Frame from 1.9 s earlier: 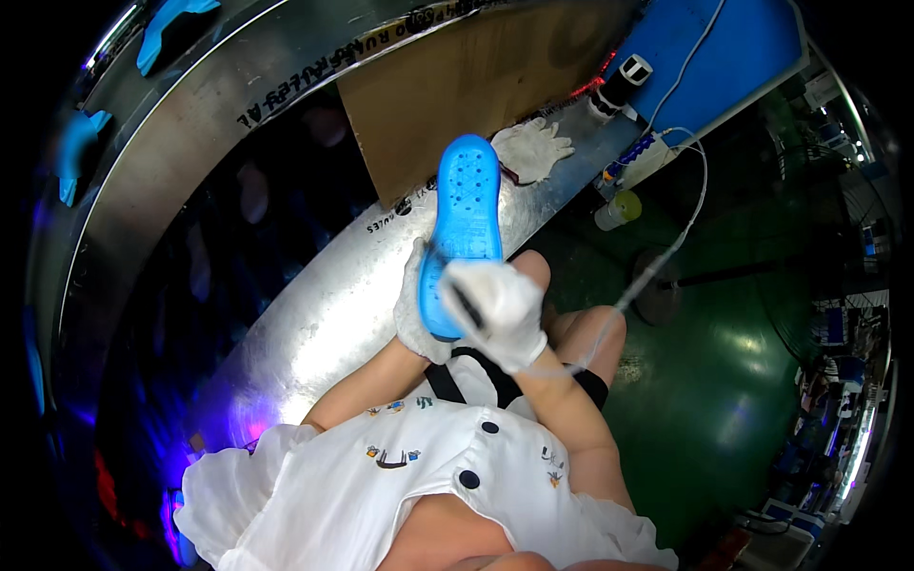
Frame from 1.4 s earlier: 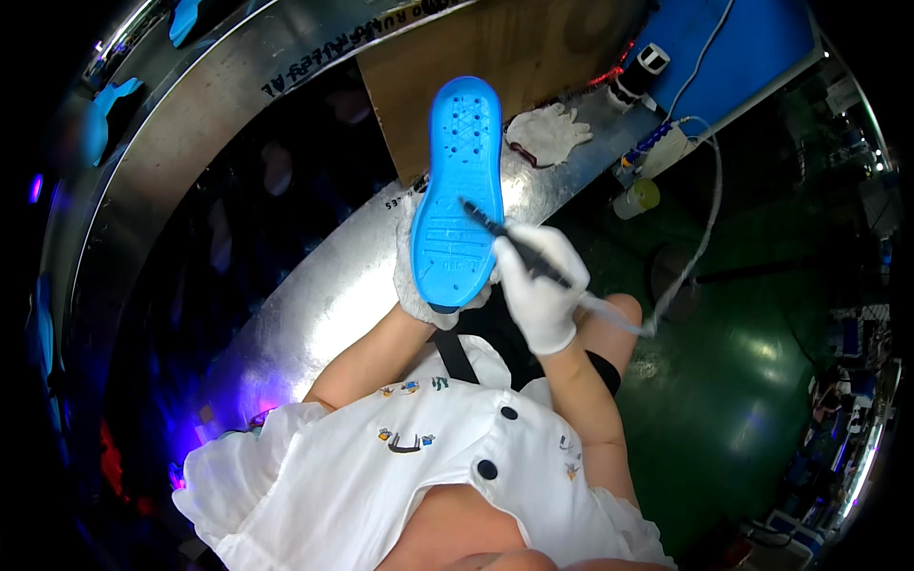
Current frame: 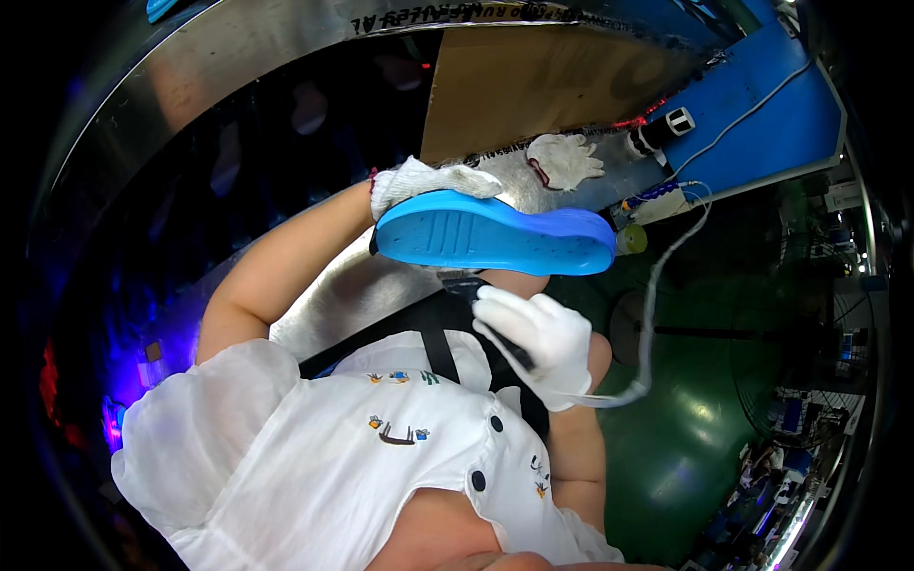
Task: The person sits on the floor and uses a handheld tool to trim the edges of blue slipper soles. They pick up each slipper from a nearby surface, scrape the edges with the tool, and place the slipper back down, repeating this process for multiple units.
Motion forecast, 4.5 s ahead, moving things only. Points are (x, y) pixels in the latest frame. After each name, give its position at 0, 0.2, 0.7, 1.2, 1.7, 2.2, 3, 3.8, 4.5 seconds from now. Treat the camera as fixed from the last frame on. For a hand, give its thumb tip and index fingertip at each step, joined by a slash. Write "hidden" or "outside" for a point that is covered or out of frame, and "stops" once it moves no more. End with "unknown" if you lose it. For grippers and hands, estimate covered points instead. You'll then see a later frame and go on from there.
black brush tool with tube: (493, 321) (519, 323) (496, 313) (526, 301) (497, 295) (563, 276) (526, 257) (502, 290) (456, 322)
blue slipper sole: (494, 236) (492, 226) (484, 195) hidden hidden hidden hidden hidden hidden
blue slipper sole: hidden hidden hidden hidden hidden (375, 158) (477, 224) (471, 195) (503, 254)
left hand: (489, 186)/(501, 198) (476, 187)/(496, 185) (431, 163)/(501, 197) unknown
right hand: (498, 322)/(493, 302) (510, 325)/(508, 306) (474, 298)/(483, 284) (507, 311)/(526, 288) (474, 299)/(481, 276) (559, 277)/(567, 264) (499, 246)/(506, 235) (469, 275)/(477, 262) (454, 327)/(443, 312)

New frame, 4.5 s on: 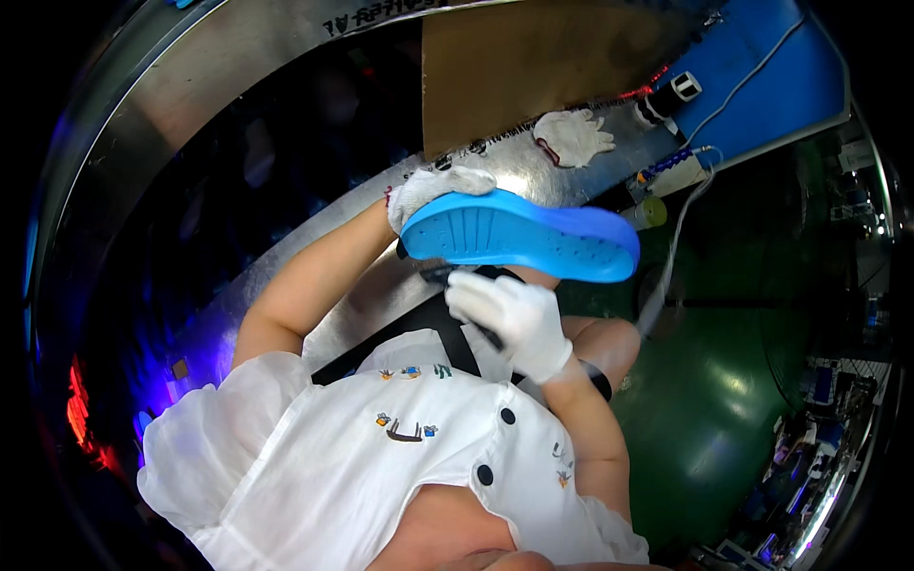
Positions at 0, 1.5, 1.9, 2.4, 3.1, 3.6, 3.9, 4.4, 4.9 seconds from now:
black brush tool with tube: (474, 311) (510, 308) (503, 281) (510, 287) (483, 261) (567, 230) (571, 216) (533, 203) (502, 274)
blue slipper sole: (517, 237) (436, 177) hidden hidden hidden hidden hidden hidden hidden
blue slipper sole: hidden hidden hidden hidden hidden (422, 163) (443, 194) (492, 205) (494, 193)
left hand: (495, 169)/(509, 195) (347, 144)/(408, 163) unknown
right hand: (473, 317)/(460, 301) (511, 307)/(506, 288) (484, 291)/(492, 269) (490, 292)/(498, 274) (462, 270)/(473, 254) (553, 228)/(564, 221) (553, 218)/(556, 219) (514, 200)/(521, 198) (483, 269)/(490, 252)

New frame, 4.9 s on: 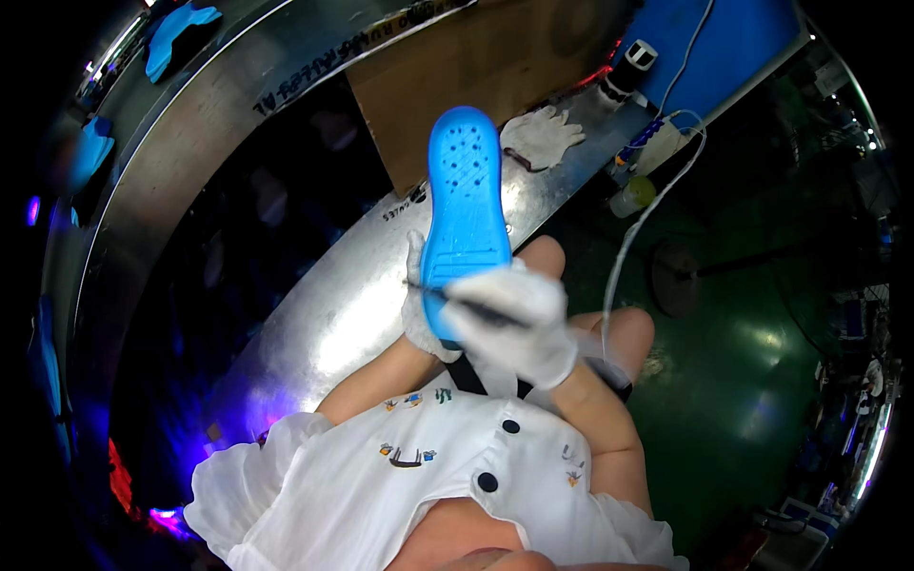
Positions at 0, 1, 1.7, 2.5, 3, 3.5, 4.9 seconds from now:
black brush tool with tube: (476, 308) (466, 331) (507, 315) (504, 285) (520, 299) (488, 304) (495, 276)
blue slipper sole: (466, 221) (492, 235) (493, 240) (475, 215) hidden hidden hidden
left hand: (402, 230)/(486, 226) (414, 196)/(475, 220) (462, 201)/(484, 190) (416, 195)/(508, 217) unknown
right hand: (456, 308)/(458, 291) (454, 341)/(444, 326) (502, 324)/(493, 307) (490, 276)/(493, 265) (506, 310)/(514, 280) (470, 318)/(471, 291) (463, 286)/(467, 268)

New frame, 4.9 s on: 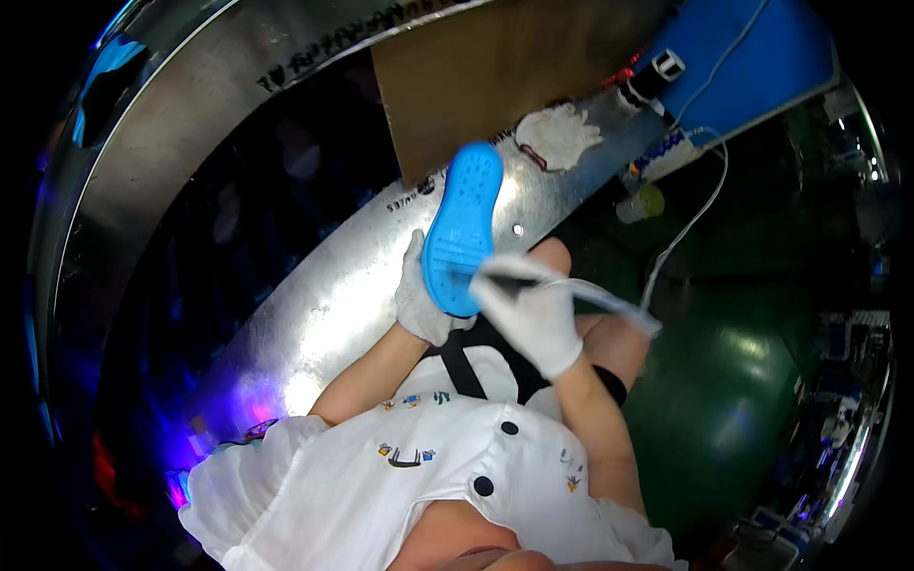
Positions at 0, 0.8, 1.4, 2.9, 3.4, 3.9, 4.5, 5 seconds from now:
black brush tool with tube: (507, 283) (453, 359) (500, 319) (518, 371) (550, 336) (502, 311) (553, 307) (503, 303)
blue slipper sole: (463, 228) (472, 217) (479, 223) (472, 252) (454, 217) (477, 212) hidden hidden
left hand: (416, 234)/(470, 229) (409, 213)/(499, 215) (399, 197)/(477, 194) (426, 223)/(452, 182) (402, 144)/(436, 177) (378, 203)/(484, 196) (119, 206)/(153, 149) unknown
right hand: (472, 292)/(478, 273) (442, 356)/(440, 343) (469, 325)/(475, 304) (515, 364)/(495, 349) (538, 342)/(536, 327) (485, 313)/(486, 306) (536, 313)/(541, 290) (492, 310)/(489, 284)

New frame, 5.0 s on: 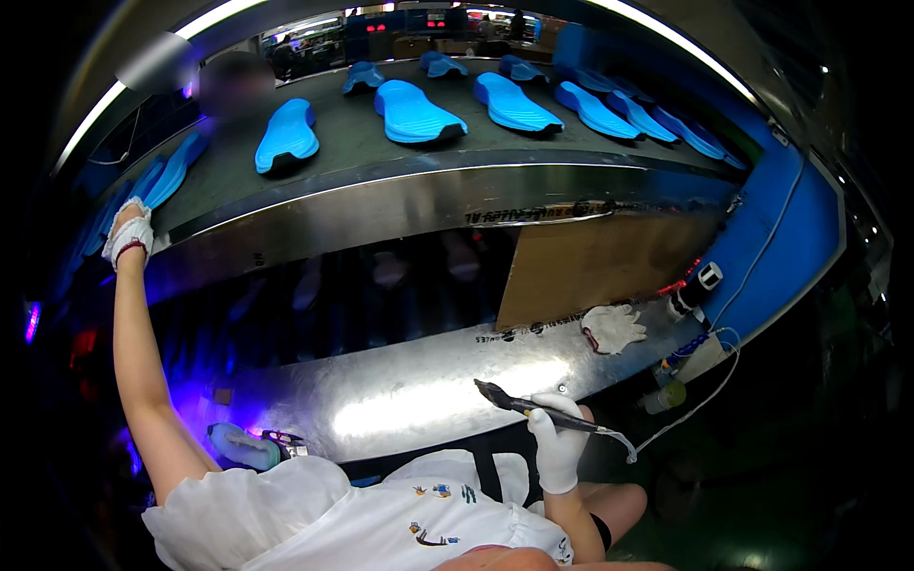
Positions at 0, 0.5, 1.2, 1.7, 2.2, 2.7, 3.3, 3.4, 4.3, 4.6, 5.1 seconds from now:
black brush tool with tube: (540, 410) (549, 411) (578, 394) (553, 418) (510, 425) (545, 417) (519, 449) (535, 435) (575, 443) (531, 417) (566, 423)
blue slipper sole: (140, 188) (151, 181) (524, 375) (528, 376) (541, 357) (543, 351) (553, 402) (556, 395) (553, 359) (541, 348) hidden
left hand: (146, 214)/(141, 206) (159, 191)/(154, 177) (493, 423)/(498, 405) (493, 365)/(529, 381) (498, 349)/(553, 376) (501, 331)/(560, 354) (545, 358)/(553, 374) (546, 355)/(552, 372) (527, 374)/(551, 345) (497, 327)/(544, 348) (246, 52)/(300, 36)
right hand: (531, 410)/(535, 396) (533, 413)/(539, 399) (569, 388)/(571, 392) (525, 418)/(532, 408) (503, 421)/(510, 413) (531, 413)/(543, 404) (514, 450)/(515, 432) (526, 440)/(528, 420) (557, 438)/(563, 420) (520, 416)/(528, 400) (556, 426)/(569, 409)

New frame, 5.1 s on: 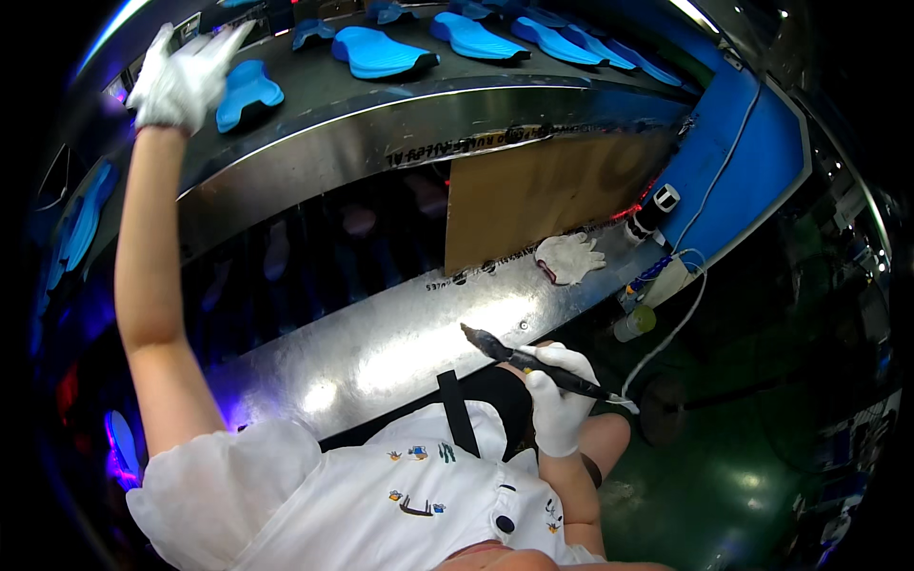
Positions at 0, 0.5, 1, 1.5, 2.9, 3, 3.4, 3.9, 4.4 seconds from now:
black brush tool with tube: (536, 365) (522, 364) (544, 356) (558, 344) (505, 361) (523, 351) (479, 384) (487, 386) (503, 376)
blue slipper sole: hidden (88, 207) (158, 191) (477, 319) (482, 293) (481, 293) (501, 293) (512, 339) (503, 316)
left hand: (170, 42)/(223, 12) (94, 247)/(83, 250) (163, 249)/(169, 220) (461, 369)/(458, 346) (436, 281)/(506, 291) (434, 279)/(503, 288) (449, 253)/(512, 286) (490, 310)/(513, 298) (491, 263)/(512, 266)
right hand: (525, 370)/(537, 350) (505, 369)/(514, 349) (531, 355)/(539, 342) (550, 342)/(553, 336) (474, 364)/(481, 355) (484, 356)/(492, 348) (476, 384)/(475, 370) (477, 400)/(471, 380) (506, 394)/(493, 370)

